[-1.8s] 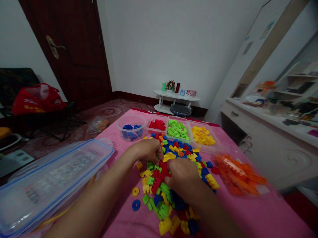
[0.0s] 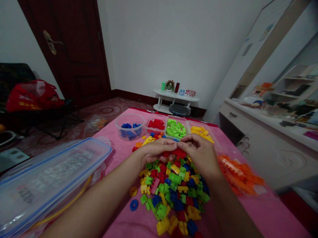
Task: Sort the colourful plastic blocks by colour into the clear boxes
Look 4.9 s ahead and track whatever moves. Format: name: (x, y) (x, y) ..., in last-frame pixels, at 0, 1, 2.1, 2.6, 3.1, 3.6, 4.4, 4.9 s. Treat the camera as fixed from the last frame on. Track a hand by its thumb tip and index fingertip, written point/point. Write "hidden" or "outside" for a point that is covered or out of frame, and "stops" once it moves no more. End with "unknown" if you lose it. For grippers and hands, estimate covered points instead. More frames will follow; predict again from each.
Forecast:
green block: hidden hidden hidden (166, 146) (172, 140) (168, 147) (165, 142) (164, 141)
left hand: (180, 145)/(180, 149) (166, 130)/(165, 129) (159, 159)/(164, 158) (168, 151)/(167, 150) (175, 141)/(175, 137) (176, 135)/(176, 142) (175, 148)/(174, 146) (168, 128)/(172, 134)
right hand: (178, 142)/(181, 143) (188, 143)/(185, 142) (197, 167)/(195, 161) (186, 142)/(186, 148) (175, 147)/(176, 149) (181, 141)/(181, 137) (189, 143)/(188, 138) (182, 156)/(181, 153)

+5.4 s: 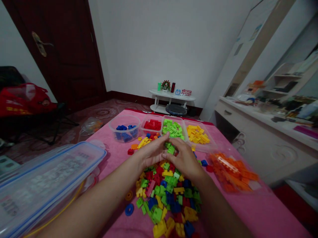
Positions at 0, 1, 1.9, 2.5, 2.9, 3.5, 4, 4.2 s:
yellow block: hidden (162, 157) (169, 141) (168, 145) (196, 127) hidden hidden hidden
right hand: (166, 152)/(164, 140) (163, 163)/(162, 151) (173, 140)/(176, 145) (168, 146)/(168, 143) (194, 126)/(196, 127) (179, 174)/(178, 167) (185, 168)/(177, 165) (185, 164)/(178, 161)

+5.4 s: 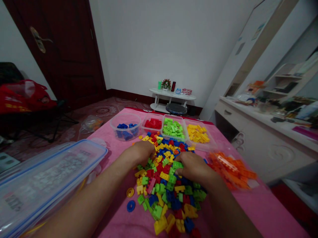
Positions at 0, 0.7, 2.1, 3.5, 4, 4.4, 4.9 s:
long green block: (177, 165) (177, 149) (178, 128) hidden hidden hidden hidden
blue block: hidden hidden hidden (158, 143) (153, 132) (131, 111) hidden
left hand: (143, 163)/(151, 160) (157, 156)/(158, 150) (144, 150)/(145, 145) (164, 132)/(166, 137) (156, 125)/(160, 126) (136, 108)/(136, 107) (155, 136)/(153, 134)
right hand: (178, 171)/(177, 165) (170, 152)/(172, 154) (178, 131)/(177, 129) (176, 147)/(176, 147) (181, 133)/(181, 127) (188, 131)/(186, 126) (181, 145)/(180, 141)

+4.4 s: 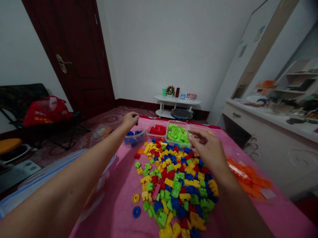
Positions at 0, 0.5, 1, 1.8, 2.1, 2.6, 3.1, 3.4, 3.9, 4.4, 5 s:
left hand: (141, 116)/(141, 115) (159, 142)/(157, 140) (163, 146)/(161, 144) (151, 153)/(150, 148) (153, 142)/(154, 143) (163, 143)/(163, 141) (166, 145)/(164, 145) (165, 150)/(164, 150) (169, 146)/(167, 150) (167, 147)/(164, 145) (174, 149)/(173, 145)
right hand: (189, 136)/(188, 131) (185, 150)/(184, 147) (174, 163)/(172, 147) (183, 155)/(179, 152) (184, 152)/(180, 150) (184, 152)/(181, 151) (193, 150)/(191, 149) (192, 159)/(192, 154) (186, 153)/(183, 152) (188, 150)/(190, 150) (178, 152)/(177, 148)

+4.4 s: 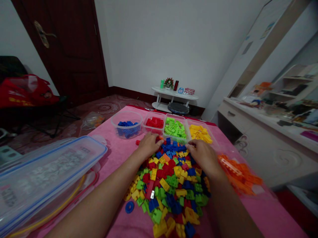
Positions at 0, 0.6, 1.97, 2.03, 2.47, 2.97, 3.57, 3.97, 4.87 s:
pile of mixed colourful blocks: (169, 180) (168, 183) (164, 182) (164, 181) (166, 178) (165, 174) (167, 176) (164, 179) (164, 170)
left hand: (164, 141)/(161, 139) (171, 143)/(170, 139) (170, 148)/(171, 151) (168, 145)/(168, 152) (163, 137)/(163, 141) (166, 143)/(164, 147) (169, 142)/(168, 139) (161, 131)/(164, 137) (157, 133)/(159, 137)
right hand: (186, 145)/(187, 145) (175, 147)/(175, 142) (169, 171)/(168, 159) (169, 167)/(169, 157) outside (159, 172)/(160, 170) (178, 145)/(178, 145) (157, 169)/(159, 157) (172, 182)/(172, 164)

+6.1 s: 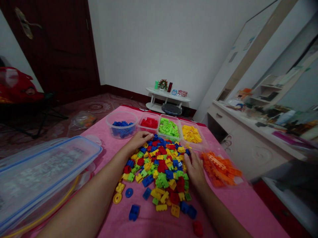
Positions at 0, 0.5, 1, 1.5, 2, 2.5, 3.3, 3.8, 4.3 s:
pile of mixed colourful blocks: (160, 169) (159, 169) (153, 164) (163, 164) (158, 170) (161, 171) stops
red block: hidden hidden hidden hidden (164, 146) (166, 148) (170, 151) (162, 142) (154, 121)
left hand: (154, 135)/(154, 139) (155, 137)/(155, 139) (151, 126)/(150, 130) (146, 119)/(146, 123) (151, 135)/(153, 135) (151, 148)/(153, 146) (159, 142)/(160, 143) (164, 134)/(167, 138) (159, 113)/(156, 115)
right hand: (186, 154)/(188, 147) (182, 236)/(186, 191) (141, 188)/(143, 162) (123, 170)/(123, 161) (164, 147)/(160, 145) (169, 150)/(163, 143) (169, 154)/(169, 155) (173, 136)/(173, 131) (186, 132)/(183, 130)

